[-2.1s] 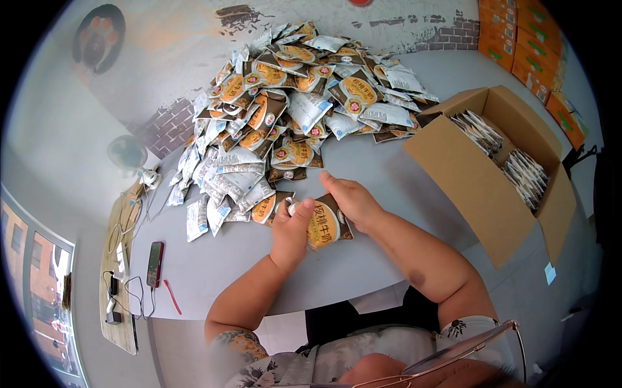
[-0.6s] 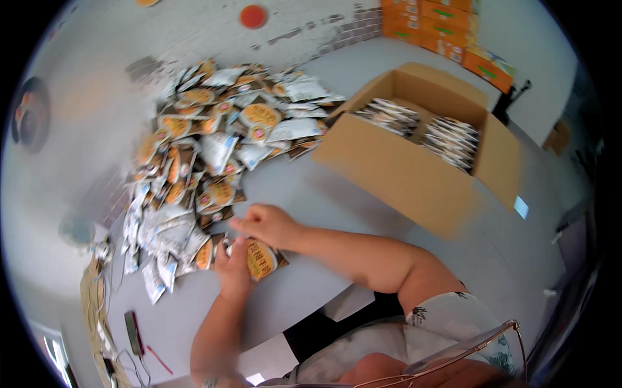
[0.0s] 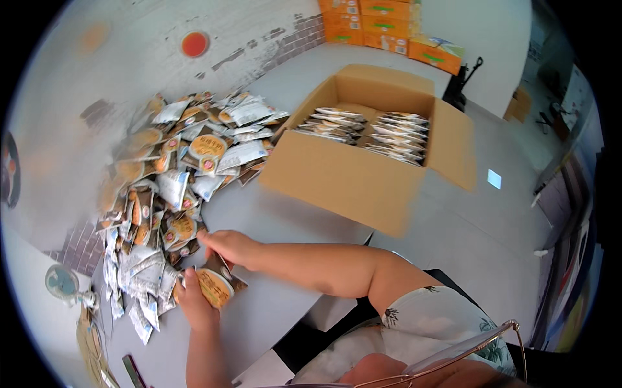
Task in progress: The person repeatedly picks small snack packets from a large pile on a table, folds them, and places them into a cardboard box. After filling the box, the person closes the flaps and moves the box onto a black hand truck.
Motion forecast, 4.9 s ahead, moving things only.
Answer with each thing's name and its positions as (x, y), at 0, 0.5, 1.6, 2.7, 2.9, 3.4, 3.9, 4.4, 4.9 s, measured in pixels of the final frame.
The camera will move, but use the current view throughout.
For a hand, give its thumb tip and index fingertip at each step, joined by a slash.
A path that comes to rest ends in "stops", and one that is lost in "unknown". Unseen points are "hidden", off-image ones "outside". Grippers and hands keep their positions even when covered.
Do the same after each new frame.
brown and white walnut milk packet: (214, 284) (193, 264) (210, 270) (211, 270) (210, 269) (212, 260) (213, 255) (210, 263) (205, 259)
left hand: (183, 270)/(191, 262) (173, 271)/(186, 257) (219, 273)/(220, 262) (217, 274)/(219, 261) (209, 271)/(217, 259) (207, 264)/(215, 254) (197, 261)/(211, 250) (198, 266)/(203, 252) (202, 265)/(209, 254)
right hand: (200, 232)/(210, 258) (201, 239)/(209, 253) (206, 234)/(213, 254) (209, 234)/(216, 260) (208, 230)/(217, 258) (204, 257)/(202, 253) (206, 249)/(201, 247) (204, 253)/(199, 252) (202, 240)/(210, 257)

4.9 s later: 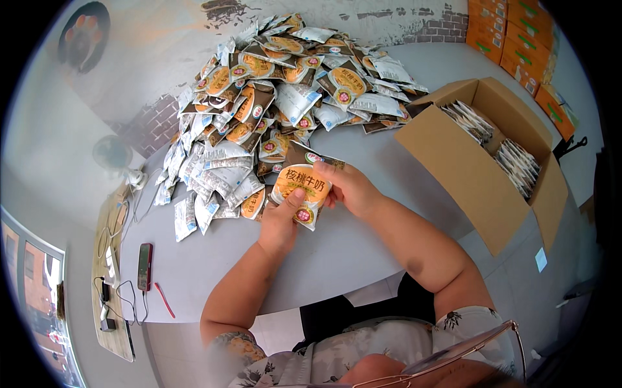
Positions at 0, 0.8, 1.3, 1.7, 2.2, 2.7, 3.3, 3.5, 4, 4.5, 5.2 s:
brown and white walnut milk packet: (305, 184) (295, 178) (315, 176) (310, 189) (316, 200) (315, 201) (297, 185) (297, 199) (296, 203) (293, 204) (291, 210)
left hand: (300, 189)/(308, 181) (297, 189)/(289, 179) (322, 221)/(335, 193) (303, 190)/(297, 183) (329, 217)/(324, 201) (326, 218)/(321, 199) (279, 189)/(289, 181) (268, 176)/(283, 171) (268, 176)/(288, 179) (286, 214)/(272, 181) (304, 203)/(286, 202)
right hand: (317, 163)/(311, 184) (313, 162)/(318, 185) (326, 156)/(320, 171) (323, 162)/(314, 169) (313, 168)/(316, 180) (315, 167)/(317, 187) (298, 203)/(295, 198) (297, 214)/(298, 209) (297, 220)/(296, 215) (300, 225)/(308, 217) (302, 235)/(315, 226)

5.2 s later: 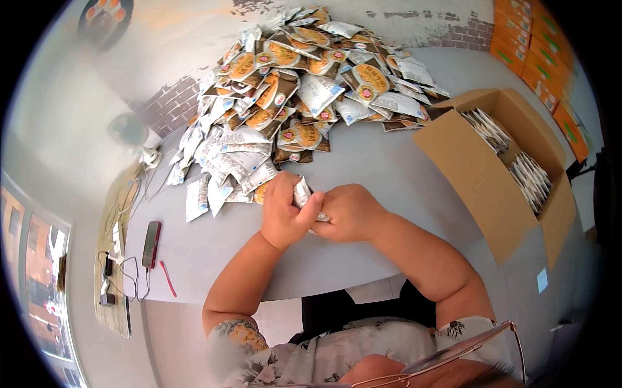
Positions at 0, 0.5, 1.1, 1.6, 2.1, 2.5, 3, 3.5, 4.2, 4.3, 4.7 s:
brown and white walnut milk packet: (306, 199) (310, 187) (335, 196) (326, 189) (333, 195) (293, 181) (321, 176) (319, 187) (317, 183) (318, 182) (306, 188)
left hand: (320, 194)/(302, 191) (283, 157)/(291, 166) (318, 177)/(321, 184) (305, 170)/(309, 180) (310, 175)/(314, 183) (262, 175)/(274, 166) (311, 174)/(314, 168) (309, 179)/(315, 172) (301, 179)/(312, 168) (300, 179)/(312, 169) (290, 185)/(302, 172)
right hand: (314, 225)/(328, 217) (316, 188)/(320, 176) (331, 163)/(340, 177) (324, 157)/(327, 170) (330, 158)/(332, 177) (319, 175)/(315, 180) (330, 160)/(335, 166) (328, 166)/(334, 173) (322, 174)/(328, 177) (323, 172)/(328, 179) (329, 171)/(321, 187)

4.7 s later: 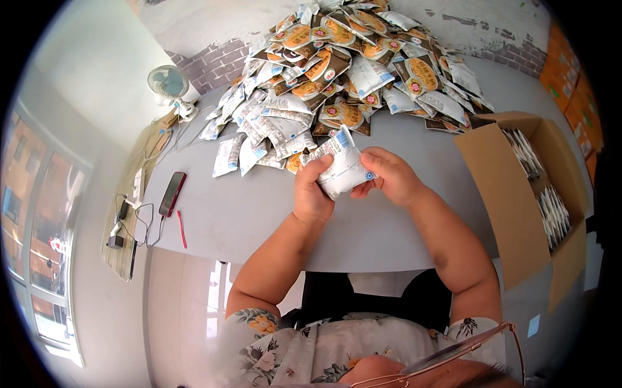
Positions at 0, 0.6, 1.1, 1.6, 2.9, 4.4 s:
brown and white walnut milk packet: (340, 164) (344, 176) (336, 178) (347, 158) (351, 163) (532, 134)
left hand: (325, 157)/(338, 148) (318, 150)/(327, 156) (316, 152)/(328, 159) (305, 139)/(335, 141) (331, 141)/(348, 142) (331, 145)/(347, 158)
right hand: (366, 152)/(354, 167) (339, 183)/(340, 176) (336, 191)/(335, 175) (350, 161)/(347, 155) (356, 157)/(362, 154) (553, 131)/(535, 107)

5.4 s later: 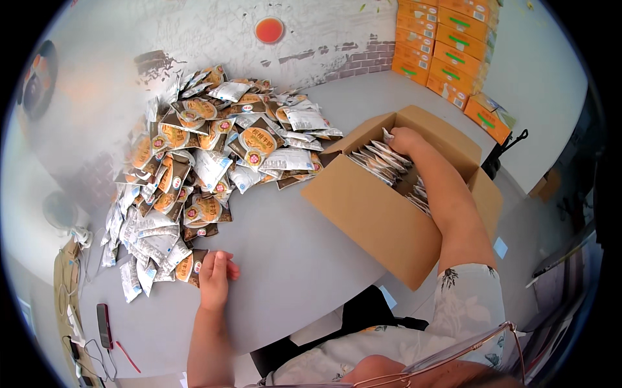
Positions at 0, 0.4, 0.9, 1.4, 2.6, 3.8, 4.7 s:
orange printed cardboard box: (400, 189) (400, 189) (400, 189) (400, 189) (401, 186) (427, 188) (429, 179)
left hand: (219, 251)/(230, 258) (222, 251)/(233, 258) (221, 248)/(229, 254) (233, 251)/(235, 257) (327, 263)/(323, 261) (379, 215)/(376, 174) (400, 202)/(393, 177)
right hand: (391, 140)/(393, 138) (379, 138)/(385, 140) (410, 136)/(415, 138) (439, 285)/(432, 285) (428, 243)/(451, 205) (478, 213)/(483, 196) (483, 210)/(484, 194)

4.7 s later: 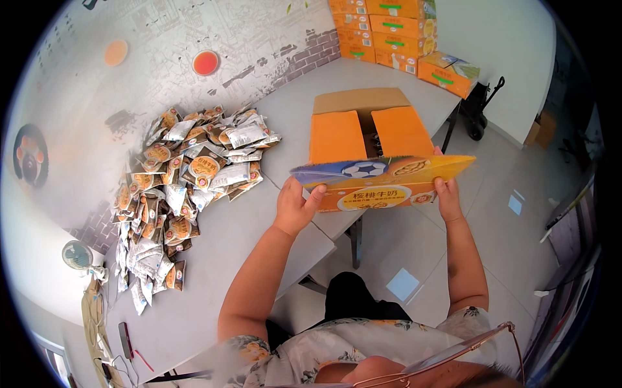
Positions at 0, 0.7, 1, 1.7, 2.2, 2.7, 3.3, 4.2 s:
orange printed cardboard box: (369, 158) (370, 154) (362, 157) (352, 169) (343, 174) (349, 163) (348, 160) (354, 160)
left hand: (323, 190)/(313, 168) (311, 172)/(306, 157) (285, 158)/(287, 152) (265, 154)/(268, 153) (266, 154)/(271, 150) (275, 152)/(280, 149) (280, 162)/(283, 160) (301, 173)/(293, 165)
right hand: (433, 176)/(434, 158) (429, 176)/(437, 159) (397, 217)/(414, 188) (459, 143)/(435, 136) (399, 173)/(395, 167) (403, 123)/(402, 135) (395, 149)/(399, 136) (391, 151)/(401, 136)

